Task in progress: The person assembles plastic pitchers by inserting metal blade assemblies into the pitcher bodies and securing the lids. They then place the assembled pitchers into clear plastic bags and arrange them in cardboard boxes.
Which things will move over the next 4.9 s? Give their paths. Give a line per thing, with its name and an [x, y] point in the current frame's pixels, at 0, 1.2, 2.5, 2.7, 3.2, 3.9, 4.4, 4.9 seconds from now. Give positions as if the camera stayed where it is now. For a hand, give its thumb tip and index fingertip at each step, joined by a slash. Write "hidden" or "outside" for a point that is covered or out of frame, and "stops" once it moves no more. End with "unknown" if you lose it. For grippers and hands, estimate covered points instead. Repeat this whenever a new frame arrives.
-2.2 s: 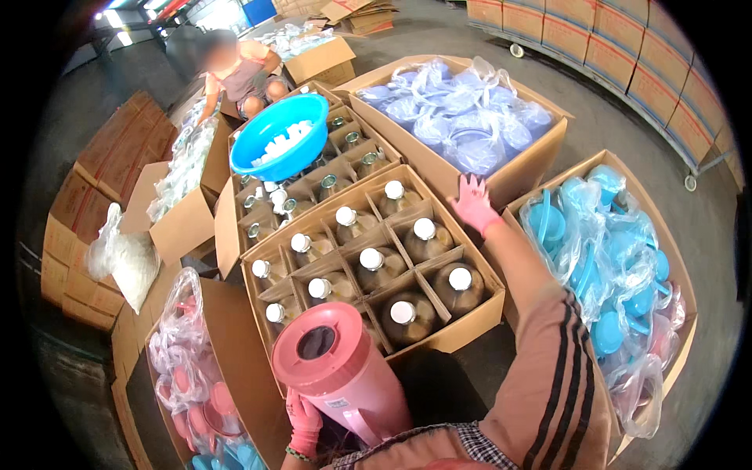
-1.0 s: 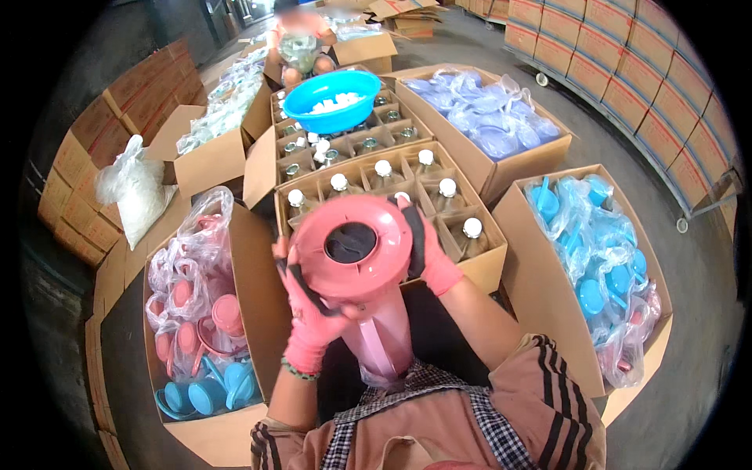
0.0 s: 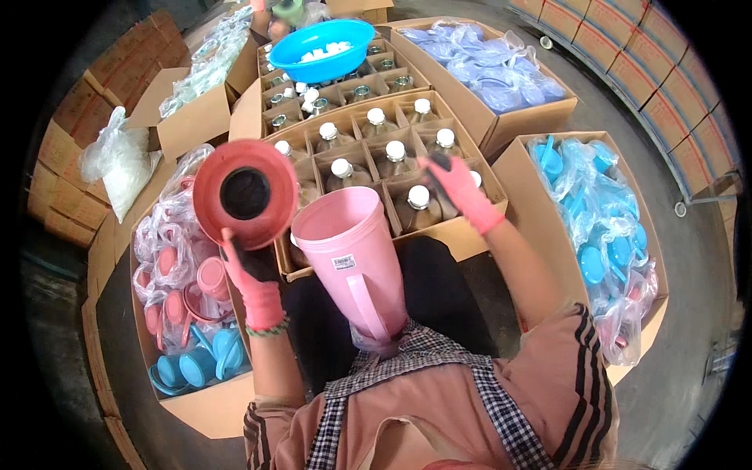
pink pitcher body: [353, 264] [353, 264] [353, 264] [353, 264] [353, 264] [353, 264] [358, 285] [355, 286]
pink round lid with black center: [246, 194] [227, 256] [245, 268] [239, 228] [334, 213] [334, 219] [336, 223] [340, 218]
silver glass liner: [472, 186] [453, 92] [326, 234] [332, 234] hidden hidden hidden hidden
left hand: [233, 238]/[237, 218] [252, 234]/[260, 226] [266, 228]/[277, 210] [233, 221]/[236, 195] [287, 223]/[287, 201] [313, 255]/[291, 211] [329, 278]/[310, 230] [345, 266]/[317, 227]
right hand: [423, 168]/[420, 175] [548, 52]/[546, 57] [346, 239]/[340, 215] [322, 166]/[316, 167] [367, 165]/[352, 175] [373, 195]/[356, 180] [384, 255]/[370, 215] [388, 161]/[374, 166]

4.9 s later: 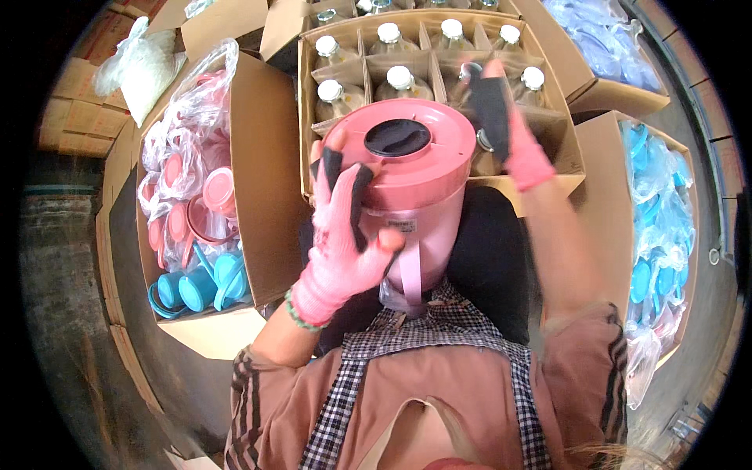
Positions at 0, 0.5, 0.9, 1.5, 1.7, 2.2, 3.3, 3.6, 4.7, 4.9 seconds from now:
pink pitcher body: [411, 241] [411, 241] [391, 249] [415, 250] [421, 249] [420, 242] [489, 199] [576, 185] [401, 235] [403, 282]
pink round lid with black center: [398, 148] [367, 152] [370, 164] [398, 194] [408, 186] [397, 190] [535, 98] [691, 135] [366, 157] [391, 191]
clear plastic bag: [403, 301] [403, 301] [403, 301] [403, 301] [403, 301] [403, 301] [417, 271] [462, 255] [164, 170] [263, 208]
left hand: [393, 218]/[360, 155] [303, 135]/[320, 122] [320, 166]/[316, 136] [330, 154]/[378, 144] [342, 150]/[384, 144] [365, 150]/[390, 144] [355, 221]/[347, 198] [403, 268]/[403, 230] [163, 280]/[149, 261] [292, 333]/[275, 327]
right hand: [474, 84]/[450, 84] [429, 132]/[425, 120] [431, 110]/[416, 112] [425, 194]/[416, 179] [404, 184]/[414, 179] [389, 173]/[399, 167] [522, 234]/[513, 247] [622, 262]/[603, 285] [401, 296]/[411, 295] [461, 286]/[435, 265]

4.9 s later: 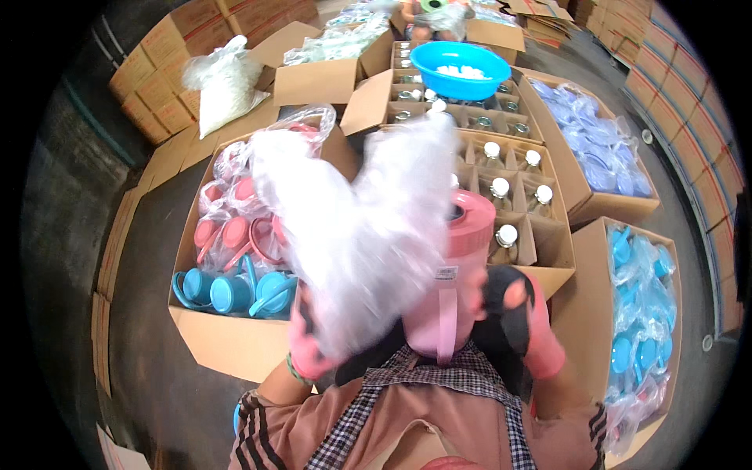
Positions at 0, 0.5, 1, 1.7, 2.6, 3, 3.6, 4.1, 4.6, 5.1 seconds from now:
pink pitcher body: [447, 296] [441, 306] [441, 306] [441, 306] [426, 301] [494, 234] [522, 256] [482, 261] [611, 307] hidden
pink round lid with black center: [466, 221] [463, 220] [458, 219] [458, 219] [433, 250] [551, 145] [591, 187] [503, 186] hidden hidden
clear plastic bag: [353, 235] [467, 165] [469, 138] [444, 177] [440, 216] [470, 203] [507, 242] [462, 247] [608, 278] hidden
left hand: [341, 332]/[335, 318] [319, 272]/[298, 225] [379, 162]/[368, 147] [332, 220]/[354, 217] [402, 341]/[414, 323] [420, 257]/[419, 224] [424, 337]/[435, 286] [416, 345]/[430, 302] [531, 397]/[582, 328] [546, 229]/[545, 208]
right hand: [489, 280]/[471, 280] [436, 244]/[449, 213] [514, 194]/[494, 182] [509, 263]/[501, 252] [409, 358]/[414, 346] [489, 278]/[491, 260] [524, 332]/[546, 295] [519, 284]/[514, 264] unknown

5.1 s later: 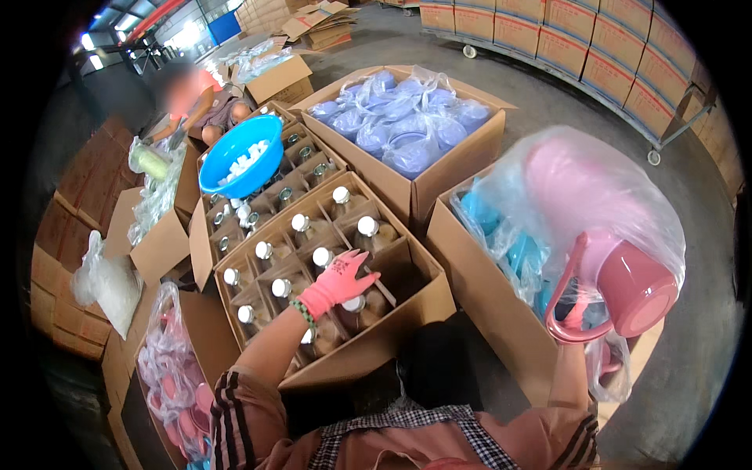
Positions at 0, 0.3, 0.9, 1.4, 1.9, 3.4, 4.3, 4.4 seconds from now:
lavender pitcher body: [410, 153] [410, 153] [409, 123] [238, 196] [212, 335] [234, 266] stops
clear plastic bag: [408, 148] [408, 148] [401, 108] [186, 175] [178, 303] [223, 243] stops
lavender round lid with black center: hidden hidden hidden [348, 221] [309, 403] hidden hidden hidden
left hand: [378, 274]/[367, 249] [401, 176]/[387, 164] [353, 89]/[357, 93] [64, 189]/[50, 167] [73, 257]/[63, 231] [407, 176]/[412, 175] [407, 141]/[411, 128] [403, 141]/[406, 128]

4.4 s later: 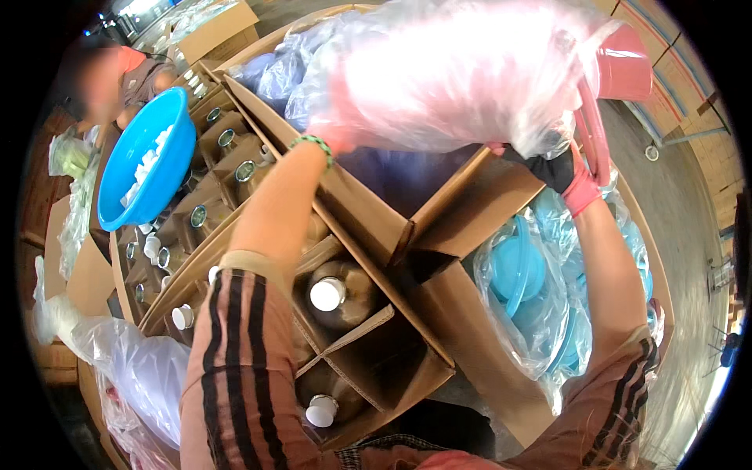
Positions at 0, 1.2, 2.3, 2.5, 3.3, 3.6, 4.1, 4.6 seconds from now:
pink pitcher body: [482, 82] [375, 155] [407, 207] stops
clear plastic bag: [456, 82] [381, 135] [404, 189] stops
lavender pitcher body: [143, 382] [143, 382] [143, 382] [185, 406] outside outside outside outside
clear plastic bag: [117, 358] [117, 358] [117, 358] [159, 399] outside outside outside outside
lavender round lid with black center: hidden hidden [259, 441] [260, 430] outside hidden hidden hidden
left hand: [381, 121]/[387, 98] [320, 120]/[324, 97] [155, 468]/[159, 457] [176, 422]/[195, 416] outside outside outside outside

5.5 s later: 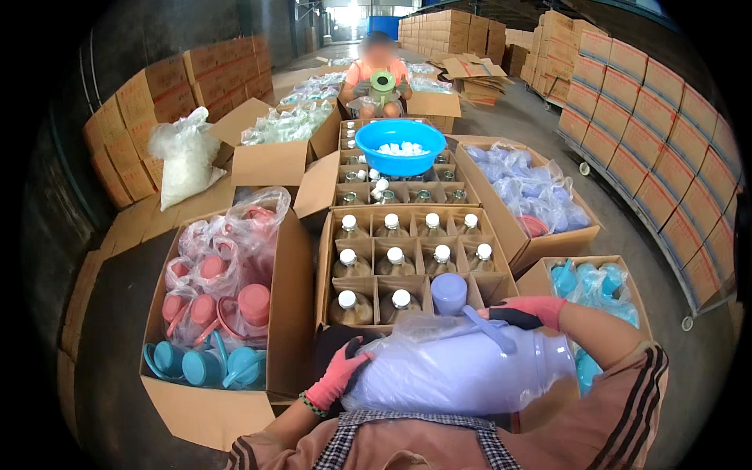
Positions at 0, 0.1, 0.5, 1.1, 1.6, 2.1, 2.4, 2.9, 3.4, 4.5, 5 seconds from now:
lavender pitcher body: [458, 370] [470, 375] [495, 326] [367, 343] [379, 342] [392, 343] stops
clear plastic bag: [405, 364] [406, 372] [348, 308] [387, 414] [396, 408] stops
lavender round lid with black center: [358, 382] [362, 379] [406, 297] [339, 292] [359, 289] [384, 278] [382, 275] [358, 238] [365, 261] [328, 255] [295, 274]
silver glass liner: [482, 257] [482, 257] [482, 257] [482, 257] [482, 257] [482, 257] [482, 257] [482, 257] [482, 257] [482, 271] [509, 202]
left hand: [371, 353]/[363, 338] [373, 353]/[376, 351] [301, 310]/[301, 310] [371, 414]/[379, 409] [378, 385]/[370, 365] [398, 300]/[391, 275] [378, 293]/[373, 270] [353, 277]/[336, 258] [369, 310]/[347, 289] [312, 275]/[317, 267] [303, 275]/[316, 263]
right hand: [483, 313]/[489, 328] [496, 322]/[501, 334] [556, 313]/[562, 286] [399, 394]/[406, 374] [406, 409]/[406, 390] [419, 259]/[417, 258] [414, 260]/[414, 257] [391, 275]/[399, 232] [388, 277]/[385, 290] [474, 265]/[486, 252] [550, 184]/[557, 177]

